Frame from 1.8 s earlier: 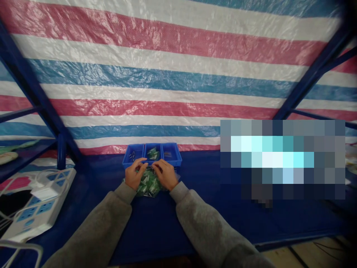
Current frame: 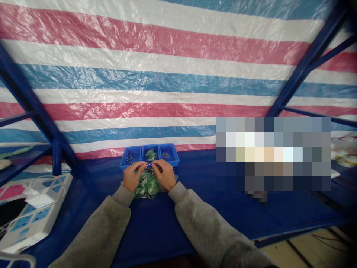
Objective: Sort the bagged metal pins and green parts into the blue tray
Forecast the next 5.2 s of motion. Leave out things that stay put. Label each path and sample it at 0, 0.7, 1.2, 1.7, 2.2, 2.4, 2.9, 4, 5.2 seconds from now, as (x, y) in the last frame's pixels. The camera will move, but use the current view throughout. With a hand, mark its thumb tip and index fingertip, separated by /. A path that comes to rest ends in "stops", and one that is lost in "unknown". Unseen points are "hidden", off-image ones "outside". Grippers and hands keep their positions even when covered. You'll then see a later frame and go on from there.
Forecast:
small metal pin: (148, 165) (137, 152) hidden hidden hidden hidden hidden hidden hidden
left hand: (146, 165)/(147, 164) (139, 156)/(138, 148) (145, 166)/(147, 163) (145, 167)/(148, 165) stops
right hand: (154, 166)/(151, 165) (158, 163)/(155, 164) (153, 175)/(156, 173) (152, 174)/(154, 175) (154, 173)/(156, 170) (154, 173)/(157, 172) (155, 172)/(156, 172) (155, 165)/(152, 164) (153, 166)/(152, 167)

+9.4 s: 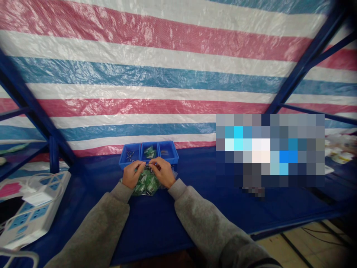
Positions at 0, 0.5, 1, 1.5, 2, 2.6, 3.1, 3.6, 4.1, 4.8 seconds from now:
small metal pin: (147, 165) (148, 164) (145, 161) (145, 166) (137, 153) hidden hidden hidden hidden hidden
left hand: (145, 165)/(145, 168) (146, 166)/(145, 164) (144, 163)/(144, 161) (144, 164)/(144, 160) (138, 157)/(139, 153) (140, 162)/(142, 160) (140, 163)/(142, 161) (140, 163)/(142, 161) (140, 163)/(143, 161) (149, 169)/(149, 166)
right hand: (150, 165)/(149, 165) (153, 162)/(151, 166) (154, 161)/(153, 166) (148, 168)/(147, 169) (154, 162)/(151, 162) (149, 175)/(152, 172) (147, 175)/(152, 173) (149, 175)/(152, 175) (150, 167)/(153, 168) (156, 160)/(155, 160)

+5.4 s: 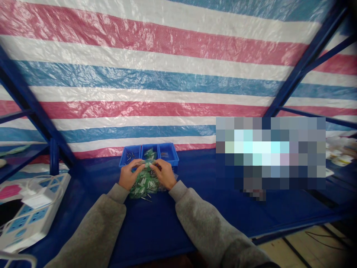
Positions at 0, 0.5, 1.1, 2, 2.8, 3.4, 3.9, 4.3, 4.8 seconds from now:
left hand: (144, 167)/(144, 163) (144, 166)/(143, 164) (141, 163)/(145, 164) (141, 162)/(142, 161) (144, 165)/(145, 166) (144, 164)/(141, 156) (147, 167)/(146, 164) (143, 164)/(143, 161) (144, 165)/(145, 165)
right hand: (151, 166)/(152, 168) (154, 165)/(150, 160) (155, 164)/(151, 164) (154, 165)/(150, 163) (154, 164)/(153, 163) (155, 165)/(151, 160) (155, 163)/(152, 160) (155, 166)/(149, 164) (154, 165)/(152, 164)

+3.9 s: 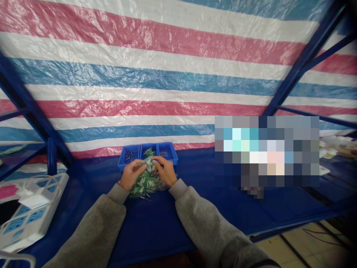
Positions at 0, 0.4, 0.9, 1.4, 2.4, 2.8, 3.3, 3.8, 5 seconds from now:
small clear bag of green parts: (148, 164) (146, 164) (148, 163) (147, 161) (148, 155) stops
left hand: (146, 167)/(146, 163) (142, 163)/(142, 161) (143, 165)/(145, 165) (132, 159)/(134, 157) (135, 160)/(137, 159) (136, 161)/(138, 160) (136, 161)/(138, 161) (137, 162)/(139, 161) (145, 166)/(146, 165)
right hand: (155, 162)/(151, 159) (154, 165)/(149, 164) (153, 164)/(152, 163) (151, 163)/(152, 164) (150, 179)/(151, 175) (150, 177)/(152, 174) (152, 177)/(154, 173) (153, 172)/(154, 173) (151, 165)/(150, 167)

